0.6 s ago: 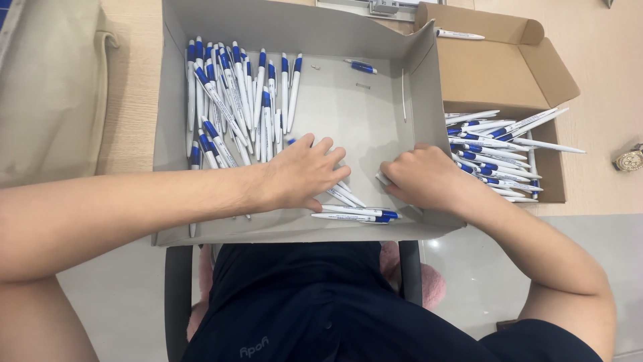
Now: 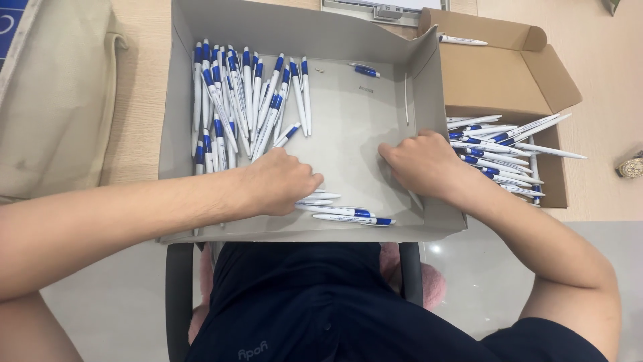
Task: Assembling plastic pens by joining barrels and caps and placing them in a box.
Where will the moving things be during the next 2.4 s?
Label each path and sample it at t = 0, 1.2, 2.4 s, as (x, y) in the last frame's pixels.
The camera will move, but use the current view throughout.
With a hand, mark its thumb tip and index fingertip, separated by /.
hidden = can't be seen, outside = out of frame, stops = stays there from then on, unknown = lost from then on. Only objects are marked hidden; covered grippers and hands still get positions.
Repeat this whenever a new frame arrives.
white pen with blue grip: (353, 219) (355, 213) (344, 158)
white pen with blue grip: (336, 210) (319, 208) (319, 208)
white pen with blue grip: (296, 202) (273, 209) (281, 213)
white pen barrel: (409, 191) hidden (422, 194)
left hand: (288, 195)/(303, 184) (287, 203)/(292, 186) (357, 179)/(369, 162)
right hand: (402, 165)/(395, 157) (386, 216)/(390, 207) (387, 190)/(379, 165)

